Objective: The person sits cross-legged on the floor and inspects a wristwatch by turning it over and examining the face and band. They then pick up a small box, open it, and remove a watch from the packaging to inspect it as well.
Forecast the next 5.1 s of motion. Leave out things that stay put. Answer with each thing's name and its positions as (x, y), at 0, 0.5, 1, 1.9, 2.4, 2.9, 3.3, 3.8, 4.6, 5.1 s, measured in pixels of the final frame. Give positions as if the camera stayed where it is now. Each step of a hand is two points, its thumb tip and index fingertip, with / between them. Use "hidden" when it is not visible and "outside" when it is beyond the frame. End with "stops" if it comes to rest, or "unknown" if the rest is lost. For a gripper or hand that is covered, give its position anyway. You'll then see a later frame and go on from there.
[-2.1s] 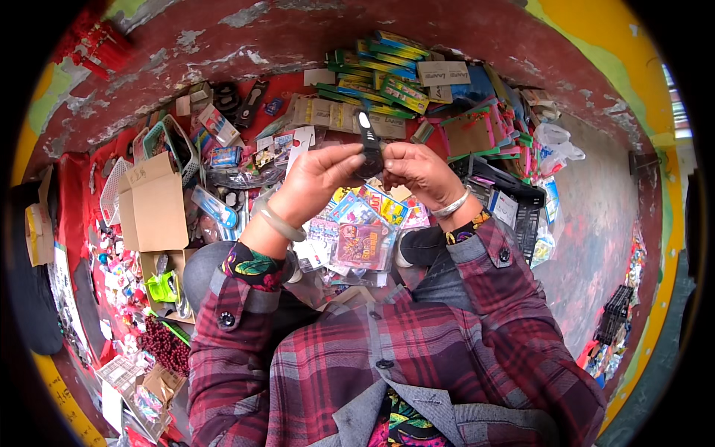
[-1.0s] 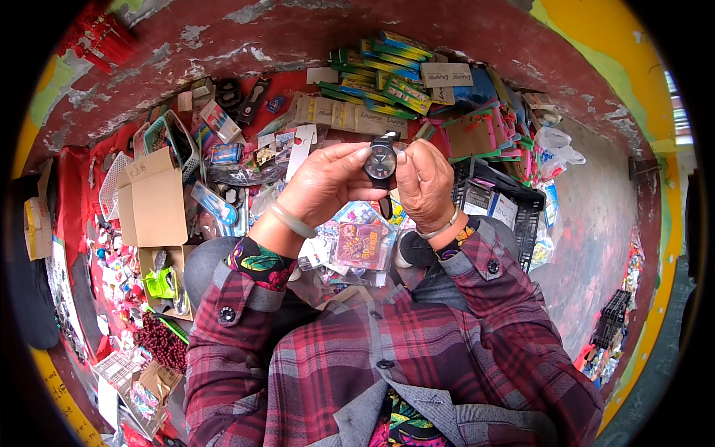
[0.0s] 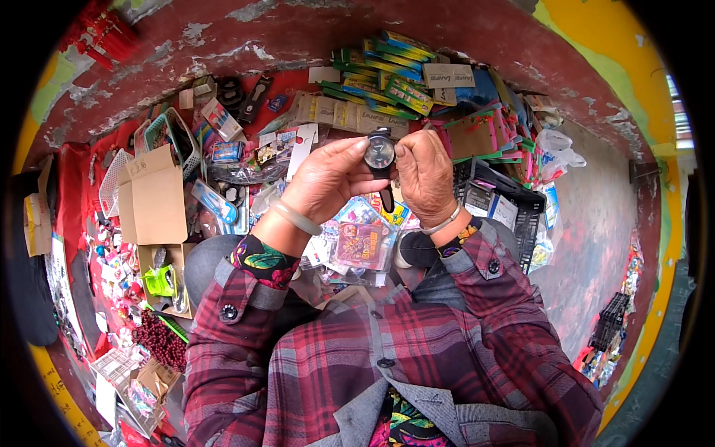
black wristwatch with black-and-white strap: (379, 153) (387, 163) (380, 155) (377, 155) (385, 160) (370, 144) (369, 142) (368, 143) (373, 152) (381, 163)
left hand: (358, 140)/(378, 143) (368, 149)/(386, 153) (359, 143)/(379, 147) (358, 143)/(376, 145) (367, 149)/(384, 147) (346, 134)/(369, 136) (344, 134)/(369, 133) (343, 134)/(367, 133) (351, 138)/(375, 138) (361, 147)/(383, 147)
right hand: (397, 147)/(403, 149) (400, 147)/(403, 168) (396, 149)/(402, 151) (395, 144)/(400, 147) (399, 144)/(401, 162) (403, 133)/(396, 156) (396, 137)/(394, 159) (395, 138)/(392, 152) (394, 150)/(399, 146) (399, 154)/(405, 160)

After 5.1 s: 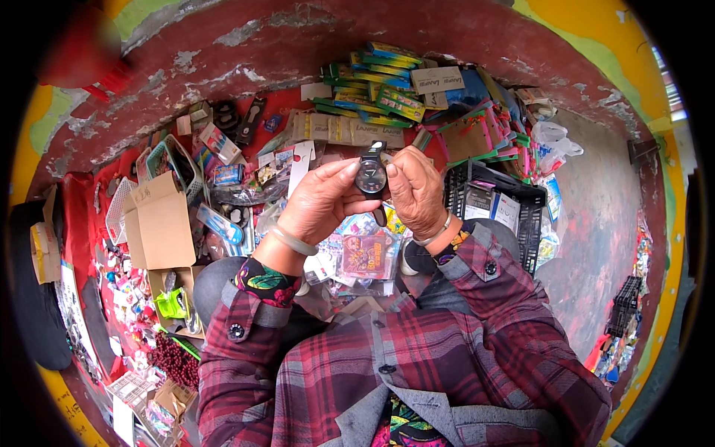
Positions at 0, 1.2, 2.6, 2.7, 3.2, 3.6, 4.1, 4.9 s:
black wristwatch with black-and-white strap: (371, 178) (363, 170) (365, 176) (365, 175) (357, 171) (364, 173) (356, 168) (359, 174)
left hand: (349, 164)/(372, 161) (345, 160)/(359, 155) (352, 168)/(360, 160) stops
right hand: (387, 167)/(394, 172) (380, 169)/(382, 168) (382, 174)/(381, 179) (382, 173)/(381, 178) (381, 173)/(381, 167) (381, 173)/(382, 179) (380, 172)/(378, 164) (380, 176)/(381, 172)

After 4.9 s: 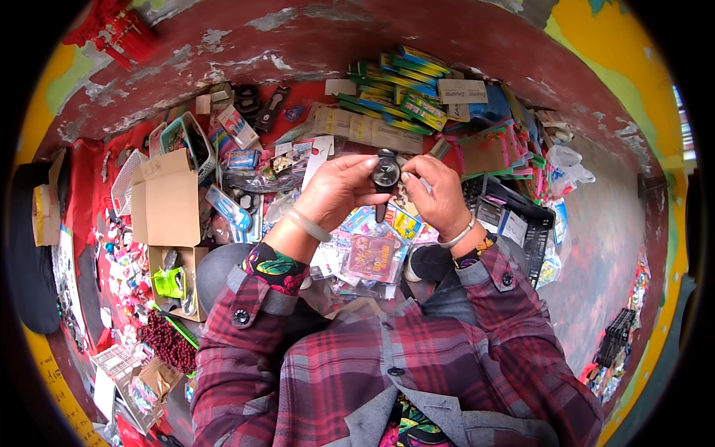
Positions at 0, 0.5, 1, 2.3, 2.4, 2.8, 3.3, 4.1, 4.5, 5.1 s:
black wristwatch with black-and-white strap: (385, 174) (382, 168) (385, 172) (386, 163) (386, 165) (364, 148) (362, 157) stops
left hand: (371, 161)/(385, 161) (365, 154)/(379, 157) (365, 157)/(381, 161) (368, 152)/(389, 153) (369, 153)/(391, 155) (346, 141)/(364, 143) (339, 136)/(354, 129) unknown
right hand: (405, 180)/(408, 175) (405, 169)/(402, 172) (410, 181)/(408, 173) (409, 156)/(391, 160) (409, 156)/(392, 161) (396, 165)/(376, 176) (394, 195)/(374, 198) stops

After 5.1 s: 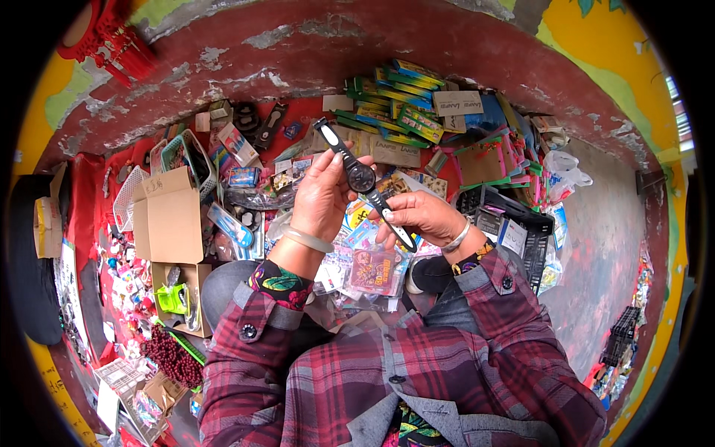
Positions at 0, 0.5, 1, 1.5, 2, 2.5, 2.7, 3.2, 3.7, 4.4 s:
black wristwatch with black-and-white strap: (361, 178) (363, 184) (364, 185) (363, 186) (359, 182) (357, 182) (356, 182) (358, 183) (356, 184) (362, 193)
left hand: (337, 156)/(347, 144) (329, 148)/(339, 138) (323, 147)/(327, 122) (317, 146)/(324, 129) (307, 145)/(320, 135) (302, 141)/(317, 131) (303, 142)/(318, 132) (303, 142)/(319, 132) (303, 142)/(319, 133) (312, 145)/(330, 136)

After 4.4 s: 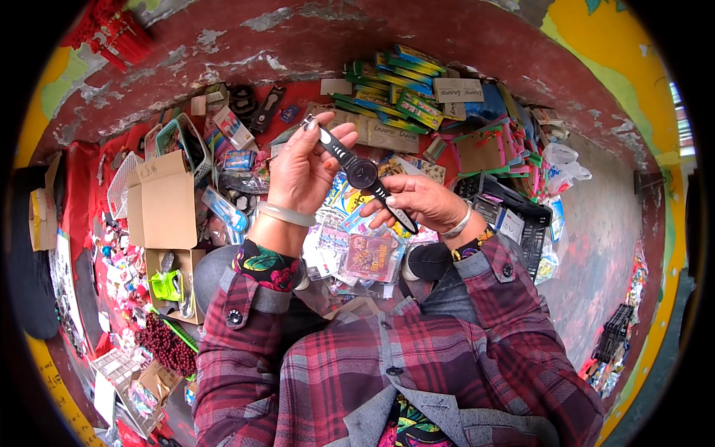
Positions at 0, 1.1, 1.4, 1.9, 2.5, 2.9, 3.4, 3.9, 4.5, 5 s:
black wristwatch with black-and-white strap: (362, 174) (379, 163) (378, 165) (384, 159) (387, 156) (377, 148) (360, 140) (362, 141) (383, 156) (378, 161)
left hand: (311, 124)/(329, 115) (356, 145)/(370, 134) (362, 155)/(370, 138) (359, 145)/(372, 138) (352, 145)/(370, 136) (342, 140)/(359, 130) (326, 138)/(340, 127) (328, 137)/(343, 126) (352, 137)/(363, 147) (353, 143)/(366, 151)
right hand: (390, 196)/(369, 190) (393, 179)/(381, 187) (393, 179)/(380, 185) (408, 173)/(399, 152) (413, 173)/(414, 134) (416, 169)/(416, 149) (440, 162)/(434, 137) (433, 155)/(438, 127) (399, 161)/(380, 163) (399, 165)/(376, 172)

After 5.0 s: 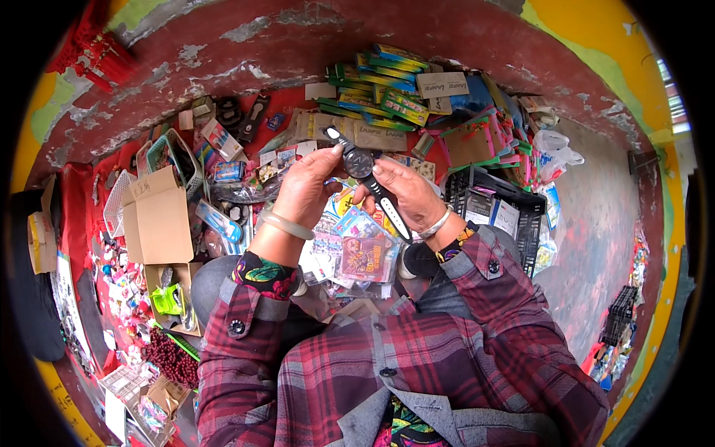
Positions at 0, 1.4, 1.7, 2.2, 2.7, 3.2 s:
right hand: (380, 165)/(357, 175) (367, 184)/(346, 183) (366, 183)/(346, 182) (368, 182)/(344, 182) (368, 188)/(347, 192) (374, 189)/(349, 190)

